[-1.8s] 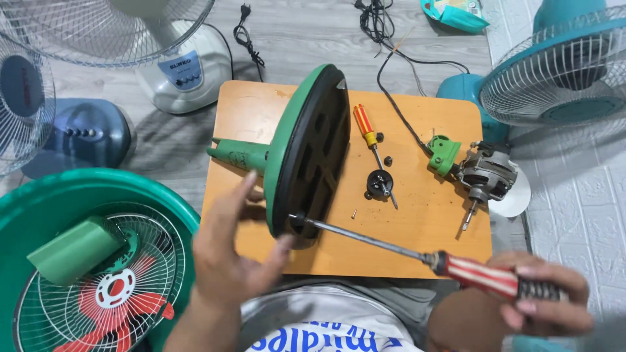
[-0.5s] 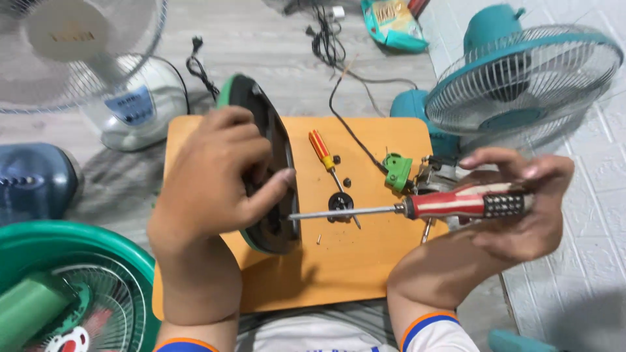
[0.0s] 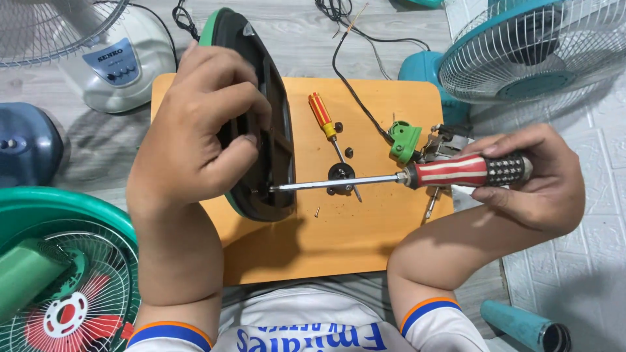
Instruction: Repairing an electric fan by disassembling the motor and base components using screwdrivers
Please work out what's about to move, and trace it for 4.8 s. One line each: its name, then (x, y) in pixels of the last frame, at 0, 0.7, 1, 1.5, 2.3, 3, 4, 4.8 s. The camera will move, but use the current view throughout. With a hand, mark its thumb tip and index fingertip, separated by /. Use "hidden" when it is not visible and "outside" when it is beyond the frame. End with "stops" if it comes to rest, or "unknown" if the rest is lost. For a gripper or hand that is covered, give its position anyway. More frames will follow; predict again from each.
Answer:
green and black fan base: (256, 121) (268, 114) (269, 114) (268, 116) (271, 117) (274, 118) stops
large screwdriver with American flag handle: (409, 177) (407, 178) (411, 175) (407, 179) (412, 176) (411, 169) (422, 180) (420, 185)
left hand: (251, 142)/(258, 132) (244, 128)/(269, 111) (246, 129)/(271, 109) (246, 129)/(270, 109) (251, 130)/(272, 108) (258, 133)/(276, 109) (261, 130)/(279, 103) (263, 130)/(280, 105)
right hand: (477, 203)/(498, 155) (471, 203)/(494, 157) (482, 196)/(494, 160) (477, 207)/(505, 161) (487, 195)/(509, 145) (486, 170)/(504, 127) (493, 195)/(560, 155) (487, 216)/(535, 172)

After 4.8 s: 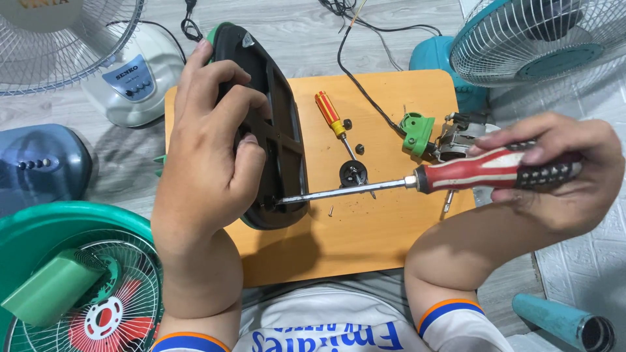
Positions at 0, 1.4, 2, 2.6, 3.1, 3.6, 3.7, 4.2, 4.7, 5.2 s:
large screwdriver with American flag handle: (424, 180) (423, 178) (426, 188) (426, 179) (421, 167) (421, 163) (422, 167) (424, 177) (420, 172) (419, 173)
right hand: (498, 206)/(543, 156) (497, 193)/(553, 135) (512, 194)/(542, 146) (504, 198)/(558, 155) (501, 157)/(538, 104) (498, 181)/(550, 122) (501, 186)/(551, 121) (497, 187)/(554, 130) (490, 186)/(519, 131) (505, 178)/(514, 122)

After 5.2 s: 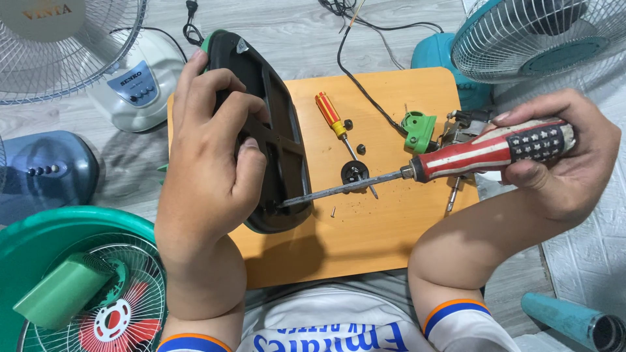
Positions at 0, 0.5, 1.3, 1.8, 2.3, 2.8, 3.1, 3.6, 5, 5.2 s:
large screwdriver with American flag handle: (419, 170) (416, 173) (417, 176) (419, 182) (417, 187) (421, 191) (421, 179) (422, 174) (422, 195) (422, 194)
left hand: (252, 150)/(265, 120) (256, 152)/(268, 119) (256, 149)/(268, 116) (256, 149)/(265, 113) (255, 151)/(261, 106) (255, 153)/(262, 101) (256, 152)/(263, 102) (261, 150)/(266, 103) (259, 151)/(265, 104) (257, 152)/(261, 105)
right hand: (506, 173)/(514, 115) (508, 164)/(506, 124) (496, 189)/(516, 142) (507, 188)/(506, 137) (502, 162)/(499, 157) (495, 215)/(557, 156) (490, 194)/(544, 161) (487, 184)/(515, 141) (488, 221)/(493, 167) (490, 222)/(491, 165)

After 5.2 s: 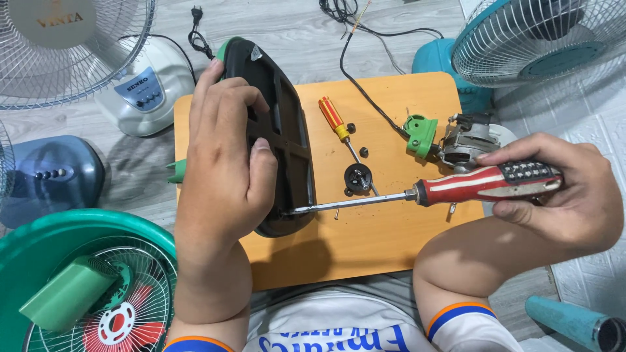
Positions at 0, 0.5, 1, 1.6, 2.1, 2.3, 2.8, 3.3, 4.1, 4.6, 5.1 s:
large screwdriver with American flag handle: (424, 194) (425, 185) (420, 185) (424, 196) (423, 182) (426, 181) (435, 206) (426, 186) (427, 185) (425, 179) (436, 190)
right hand: (492, 220)/(491, 164) (501, 195)/(537, 144) (488, 206)/(496, 171) (505, 205)/(500, 166) (495, 202)/(516, 162) (508, 191)/(505, 145) (522, 228)/(528, 155) (517, 199)/(537, 158) (503, 205)/(548, 153) (504, 173)/(514, 125) (516, 201)/(550, 145)

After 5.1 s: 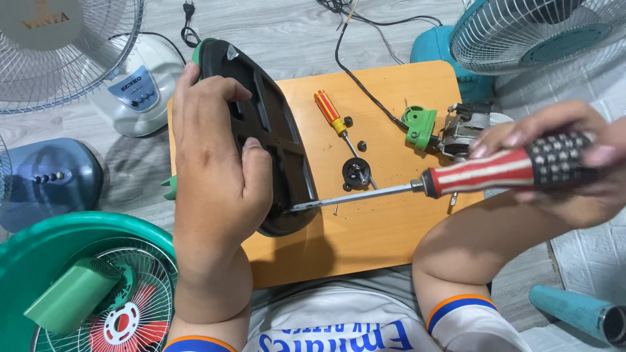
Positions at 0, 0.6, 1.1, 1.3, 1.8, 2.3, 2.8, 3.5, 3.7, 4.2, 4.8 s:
green and black fan base: (264, 140) (268, 139) (269, 142) (269, 142) (270, 144) (269, 144) (271, 144) (278, 147) stops
large screwdriver with American flag handle: (433, 183) (425, 173) (432, 177) (427, 172) (422, 163) (429, 169) (424, 156) (426, 152) (432, 159) stops
left hand: (251, 151)/(247, 93) (252, 151)/(248, 94) (256, 154)/(250, 96) (255, 153)/(249, 95) (254, 156)/(250, 99) (256, 155)/(249, 99) (257, 157)/(249, 97) (270, 162)/(261, 100) (270, 161)/(260, 99) (267, 160)/(259, 99) (269, 161)/(260, 104)
right hand: (516, 191)/(551, 132) (507, 163)/(516, 119) (508, 193)/(568, 147) (504, 187)/(546, 117) (498, 169)/(546, 90) (509, 172)/(552, 111) (501, 140)/(539, 70) (521, 121)/(526, 67) (506, 150)/(560, 81) (494, 145)/(515, 102) (506, 165)/(563, 105)

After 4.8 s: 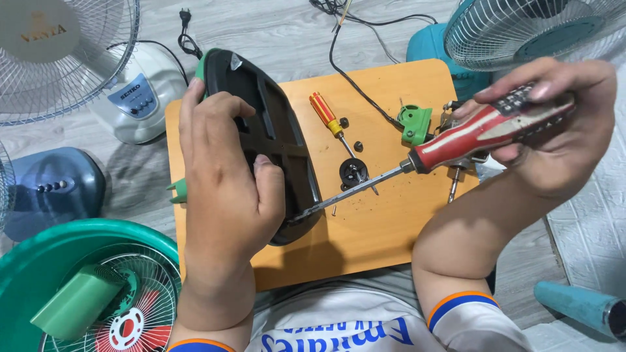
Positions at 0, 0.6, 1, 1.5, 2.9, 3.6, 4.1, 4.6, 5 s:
large screwdriver with American flag handle: (421, 160) (425, 168) (431, 172) (428, 175) (428, 170) (434, 175) (438, 182) (428, 166) (427, 169)
left hand: (262, 163)/(251, 107) (262, 165)/(252, 109) (265, 164)/(253, 109) (262, 165)/(252, 108) (264, 167)/(250, 108) (265, 167)/(248, 106) (265, 167)/(246, 101) (266, 169)/(228, 88) (265, 170)/(231, 86)
right hand: (497, 161)/(549, 100) (500, 155)/(527, 82) (524, 172)/(563, 124) (521, 152)/(537, 103) (546, 140)/(551, 100) (538, 169)/(565, 111) (541, 188)/(606, 119) (516, 163)/(546, 90) (504, 175)/(549, 79)

